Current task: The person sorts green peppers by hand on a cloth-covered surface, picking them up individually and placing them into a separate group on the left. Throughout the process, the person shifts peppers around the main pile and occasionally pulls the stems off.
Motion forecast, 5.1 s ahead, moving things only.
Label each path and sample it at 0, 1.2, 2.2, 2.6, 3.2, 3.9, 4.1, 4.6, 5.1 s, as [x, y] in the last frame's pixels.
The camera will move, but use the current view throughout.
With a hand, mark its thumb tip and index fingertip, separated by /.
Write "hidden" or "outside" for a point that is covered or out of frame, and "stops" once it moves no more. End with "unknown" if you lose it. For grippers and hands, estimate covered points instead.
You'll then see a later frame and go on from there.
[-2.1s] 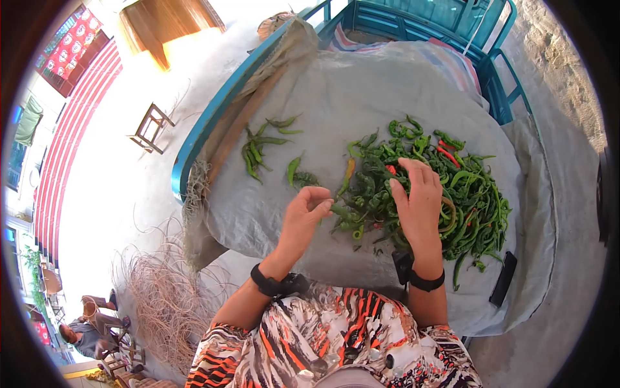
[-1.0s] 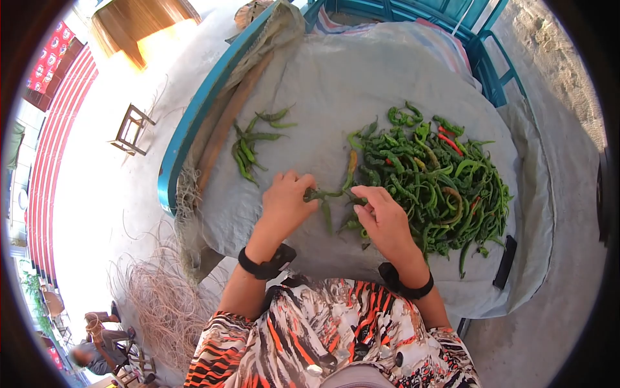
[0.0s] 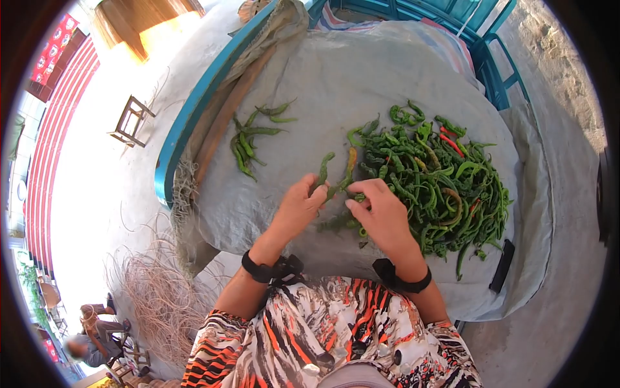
yellowish pepper: [350, 163] [350, 163] [350, 163] [351, 153] [357, 116] [363, 98] stops
dark green pepper: hidden hidden hidden hidden [373, 137] [352, 139] [352, 133] [360, 111] [367, 111]
left hand: [326, 187]/[327, 187] [372, 159]/[368, 155] [354, 168]/[350, 130] [347, 163]/[342, 137] [356, 128]/[352, 103] [345, 144]/[347, 131] [347, 138]/[344, 135] [356, 117]/[355, 113] [353, 153]/[365, 140]
right hand: [352, 209]/[353, 190] [402, 200]/[405, 181] [409, 235]/[412, 218] [433, 255]/[437, 240] [430, 255]/[433, 240] [426, 253]/[429, 239] [425, 246]/[425, 233] stops

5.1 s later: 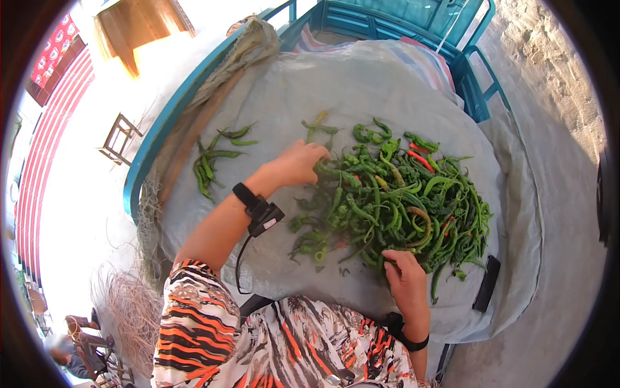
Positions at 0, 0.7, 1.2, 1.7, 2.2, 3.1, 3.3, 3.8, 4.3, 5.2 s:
tapered light green pepper: [321, 167] [299, 128] [284, 133] stops
curled light green pepper: [285, 183] [285, 183] [285, 183] [285, 183] [285, 183] [285, 147] [293, 133] [309, 110] stops
left hand: [310, 175]/[324, 160] [309, 145]/[304, 142] [309, 171]/[315, 158] [316, 139]/[312, 132] [307, 150]/[306, 126] [287, 132]/[292, 133] [297, 142]/[294, 124] [308, 181]/[316, 170] [299, 183]/[298, 173] [297, 221]/[297, 211]
right hand: [388, 265]/[387, 254] [386, 265]/[385, 253] [385, 263]/[384, 252] [386, 264]/[383, 252] [384, 265]/[383, 252] [383, 268]/[383, 254] [382, 269]/[382, 254] [383, 269]/[383, 254] [389, 268]/[387, 255] [354, 182]/[350, 169]

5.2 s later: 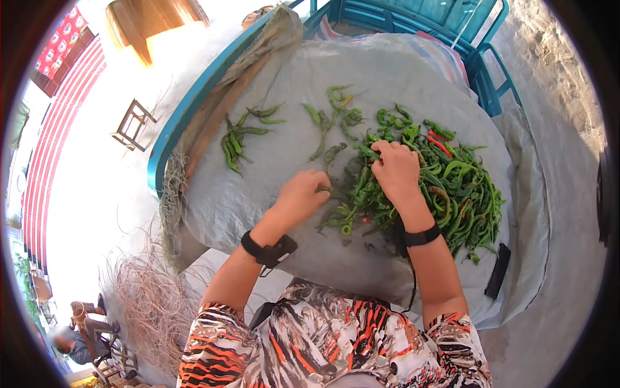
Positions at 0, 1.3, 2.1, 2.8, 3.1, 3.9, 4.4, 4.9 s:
left hand: [325, 196]/[325, 186] [322, 202]/[327, 184] [315, 178]/[317, 160] [346, 185]/[348, 179] [318, 170]/[310, 151] [322, 185]/[315, 179] [337, 190]/[333, 183] [330, 188]/[337, 170]
right hand: [380, 161]/[376, 149] [354, 183]/[351, 168] [337, 222]/[325, 209] [353, 197]/[358, 177] [365, 184]/[378, 164] [361, 161]/[362, 150] [363, 148]/[362, 137] [356, 194]/[350, 189]

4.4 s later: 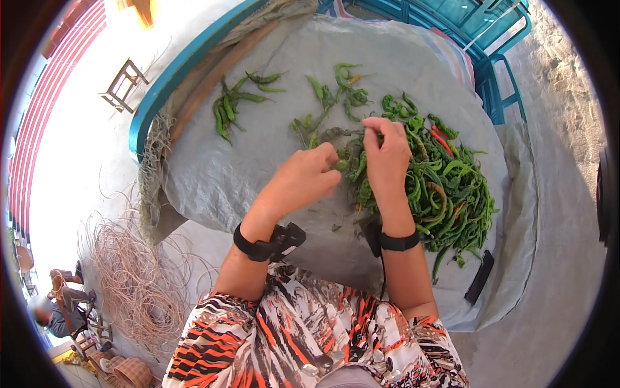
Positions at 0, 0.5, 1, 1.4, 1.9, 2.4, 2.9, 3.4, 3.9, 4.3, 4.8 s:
left hand: [337, 172]/[332, 163] [326, 168]/[336, 150] [334, 184]/[346, 170] [351, 186]/[355, 176] [367, 204]/[374, 183] [348, 170]/[363, 156] [347, 176]/[355, 170] [338, 133]/[335, 112] [356, 196]/[353, 180] [341, 146]/[333, 126] [355, 222]/[362, 202]
right hand: [370, 131]/[369, 119] [353, 178]/[347, 172] [390, 159]/[394, 147] [381, 195]/[378, 168] [382, 202]/[384, 185] [386, 189]/[390, 167] [412, 190]/[420, 173] [385, 177]/[379, 162] [399, 177]/[404, 164] [380, 187]/[381, 170] [385, 213]/[384, 189]

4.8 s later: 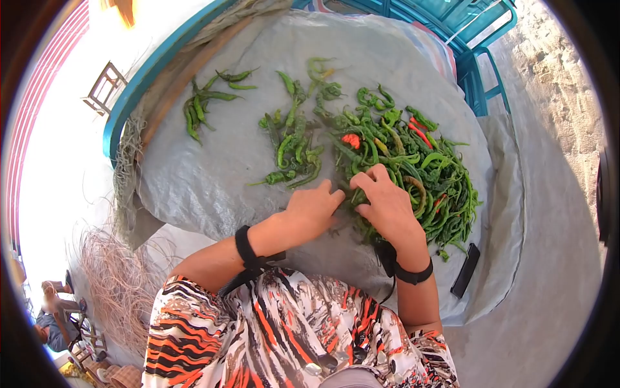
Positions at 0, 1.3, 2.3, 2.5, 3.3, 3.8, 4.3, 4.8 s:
handful of green peppers: hidden hidden hidden hidden hidden [366, 134] [370, 123] [374, 164]
left hand: [331, 219]/[337, 199] [306, 165]/[304, 138] [301, 165]/[306, 145] [303, 165]/[306, 145] [297, 144]/[300, 144] [294, 140]/[297, 138] [294, 140]/[296, 138] [342, 158]/[339, 138]
right hand: [360, 210]/[358, 184] [343, 173]/[346, 152] [337, 165]/[343, 149] [338, 160]/[345, 146] [372, 137]/[375, 116] [350, 136]/[348, 115] [375, 130]/[370, 113] [368, 135]/[363, 123]

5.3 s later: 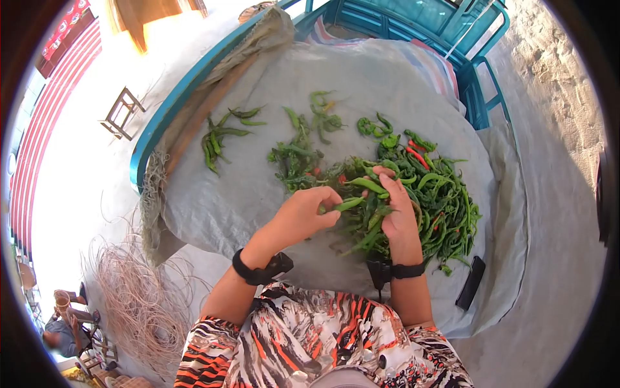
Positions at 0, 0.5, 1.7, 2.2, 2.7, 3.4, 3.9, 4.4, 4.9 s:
handful of green peppers: [374, 202] [371, 217] [377, 222] [374, 224] [376, 218] hidden hidden hidden hidden
smooth light green pepper: [349, 204] [366, 196] [323, 141] [323, 141] [323, 141] [323, 141] hidden hidden hidden
left hand: [337, 211]/[336, 198] [344, 202]/[344, 194] [345, 182]/[339, 158] [351, 217]/[340, 223] [335, 194]/[338, 181] [321, 173]/[318, 168] [338, 182]/[344, 168] [343, 178]/[344, 167] [341, 172]/[347, 153]
right hand: [385, 175]/[376, 170] [383, 178]/[372, 174] [391, 180]/[375, 173] [384, 182]/[383, 174] [403, 168]/[401, 162] [369, 165]/[374, 155] [359, 162]/[357, 156] [386, 140]/[387, 131] [377, 170]/[377, 149]

